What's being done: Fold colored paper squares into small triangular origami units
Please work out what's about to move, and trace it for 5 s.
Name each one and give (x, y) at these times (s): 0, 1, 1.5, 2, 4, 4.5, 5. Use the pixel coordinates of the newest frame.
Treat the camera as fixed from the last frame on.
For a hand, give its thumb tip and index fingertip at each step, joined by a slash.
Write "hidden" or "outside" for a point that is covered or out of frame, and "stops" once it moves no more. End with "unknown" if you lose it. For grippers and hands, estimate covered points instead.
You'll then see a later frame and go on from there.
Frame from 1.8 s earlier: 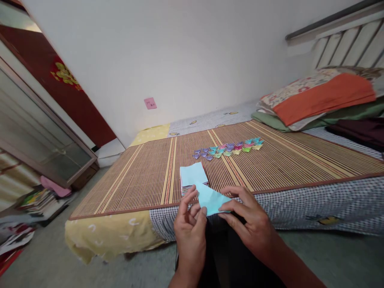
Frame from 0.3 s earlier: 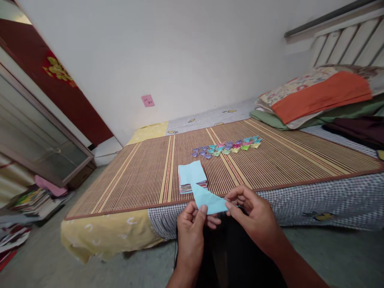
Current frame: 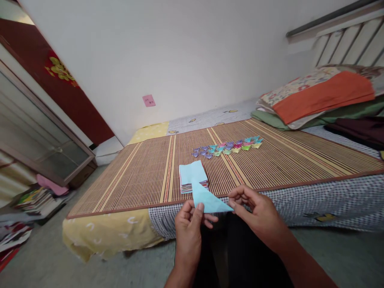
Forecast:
light blue folded paper: (208, 200) (221, 223) (214, 200) (207, 199) (215, 209) (222, 219) (222, 220)
left hand: (204, 201)/(205, 208) (211, 211)/(213, 224) (216, 200)/(202, 182) (204, 205)/(196, 180) (203, 208)/(198, 190) (214, 205)/(218, 215) (218, 212)/(223, 224)
right hand: (229, 199)/(230, 200) (217, 205)/(222, 210) (221, 197)/(221, 206) (219, 202)/(213, 205) (218, 195)/(222, 202) (216, 201)/(217, 204) (215, 196)/(222, 209)

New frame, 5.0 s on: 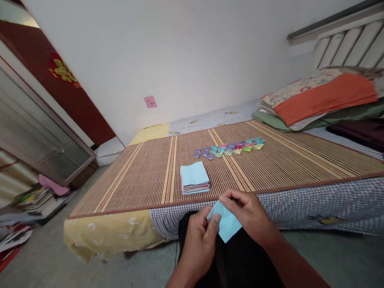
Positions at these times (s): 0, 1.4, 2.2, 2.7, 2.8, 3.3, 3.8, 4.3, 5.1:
light blue folded paper: (226, 222) (211, 216) (211, 216) (211, 217) (211, 218) (210, 219) (213, 220) (215, 222) (215, 227)
left hand: (221, 213)/(227, 226) (200, 200)/(211, 207) (213, 220)/(209, 213) (215, 212)/(212, 216) (211, 209)/(210, 216) (207, 207)/(209, 214) (211, 210)/(213, 220) (211, 208)/(213, 224) (214, 215)/(212, 232)
right hand: (218, 197)/(225, 211) (222, 217)/(215, 212) (215, 207)/(217, 217) (215, 207)/(220, 217) (214, 208)/(219, 216) (217, 210)/(218, 216) (218, 207)/(218, 208) (220, 211)/(217, 212) (219, 213)/(224, 222)

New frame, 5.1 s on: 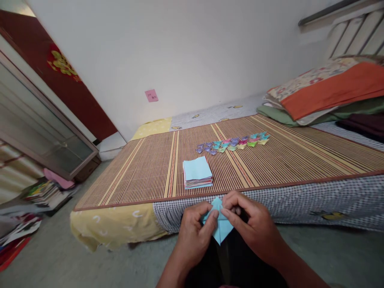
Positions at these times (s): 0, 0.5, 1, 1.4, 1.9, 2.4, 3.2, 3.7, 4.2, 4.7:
left hand: (218, 209)/(216, 226) (220, 212)/(214, 228) (223, 210)/(224, 218) (218, 207)/(217, 203) (219, 208)/(219, 207) (221, 208)/(221, 207) (221, 207)/(219, 218) (229, 214)/(219, 223) (218, 209)/(215, 216) (218, 209)/(215, 216)
right hand: (223, 207)/(228, 217) (222, 207)/(222, 209) (225, 202)/(229, 212) (226, 200)/(228, 209) (223, 201)/(227, 212) (225, 201)/(227, 212) (227, 200)/(230, 199) (222, 203)/(224, 204) (217, 213)/(226, 217) (220, 209)/(227, 220)

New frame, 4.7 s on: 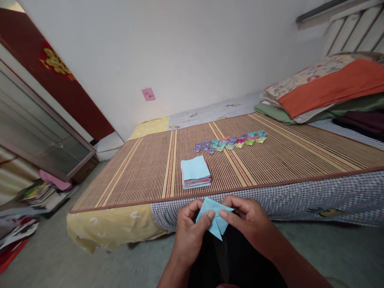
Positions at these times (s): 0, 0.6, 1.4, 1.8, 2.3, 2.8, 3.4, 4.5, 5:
light blue folded paper: (215, 217) (220, 223) (219, 221) (220, 226) (207, 202) (207, 201) (211, 211) (207, 210) (205, 209)
left hand: (215, 210)/(212, 217) (223, 213)/(214, 225) (227, 220)/(219, 224) (225, 223)/(214, 233) (214, 213)/(211, 206) (211, 206)/(209, 199) (212, 212)/(211, 208) (207, 212)/(208, 218) (210, 212)/(206, 215)
right hand: (218, 210)/(225, 221) (219, 212)/(221, 214) (217, 203)/(223, 212) (217, 205)/(225, 217) (219, 209)/(227, 217) (214, 209)/(212, 211) (222, 209)/(221, 215) (214, 210)/(221, 219) (217, 210)/(224, 222)

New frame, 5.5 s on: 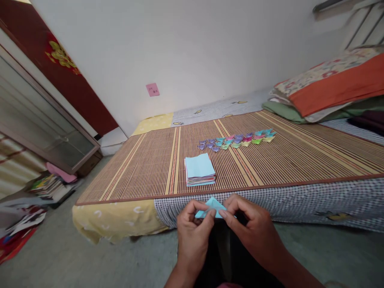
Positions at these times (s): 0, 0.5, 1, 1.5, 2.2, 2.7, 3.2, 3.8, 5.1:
light blue folded paper: (212, 210) (212, 211) (212, 211) (211, 212) (212, 214) (213, 214) (214, 215) (218, 215) (211, 212)
left hand: (216, 209)/(208, 216) (217, 209)/(208, 215) (215, 208)/(205, 214) (214, 207)/(205, 215) (215, 208)/(207, 217) (217, 208)/(208, 217) (219, 208)/(210, 217) (224, 212)/(220, 218) (213, 211)/(211, 221)
right hand: (223, 208)/(232, 222) (223, 209)/(233, 224) (222, 209)/(232, 225) (220, 210)/(230, 223) (217, 205)/(221, 216) (218, 206)/(221, 217) (218, 205)/(219, 214) (223, 203)/(226, 216) (219, 211)/(223, 220)

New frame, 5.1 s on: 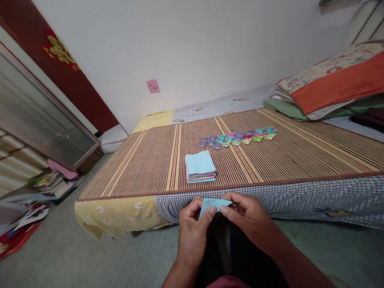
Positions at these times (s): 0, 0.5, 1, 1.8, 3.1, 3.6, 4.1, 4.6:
light blue folded paper: (212, 207) (211, 207) (209, 206) (210, 209) (218, 215) (222, 213) (225, 212) (216, 212)
left hand: (214, 206)/(212, 216) (213, 204)/(216, 213) (212, 204)/(213, 211) (212, 207)/(214, 218) (225, 215)/(216, 229) (218, 214)/(222, 227) (226, 218)/(226, 217) (222, 211)/(214, 193)
right hand: (220, 207)/(223, 215) (222, 203)/(221, 212) (223, 196)/(227, 216) (217, 212)/(225, 221) (219, 202)/(223, 214) (222, 201)/(228, 212) (223, 194)/(227, 207) (218, 198)/(220, 208)

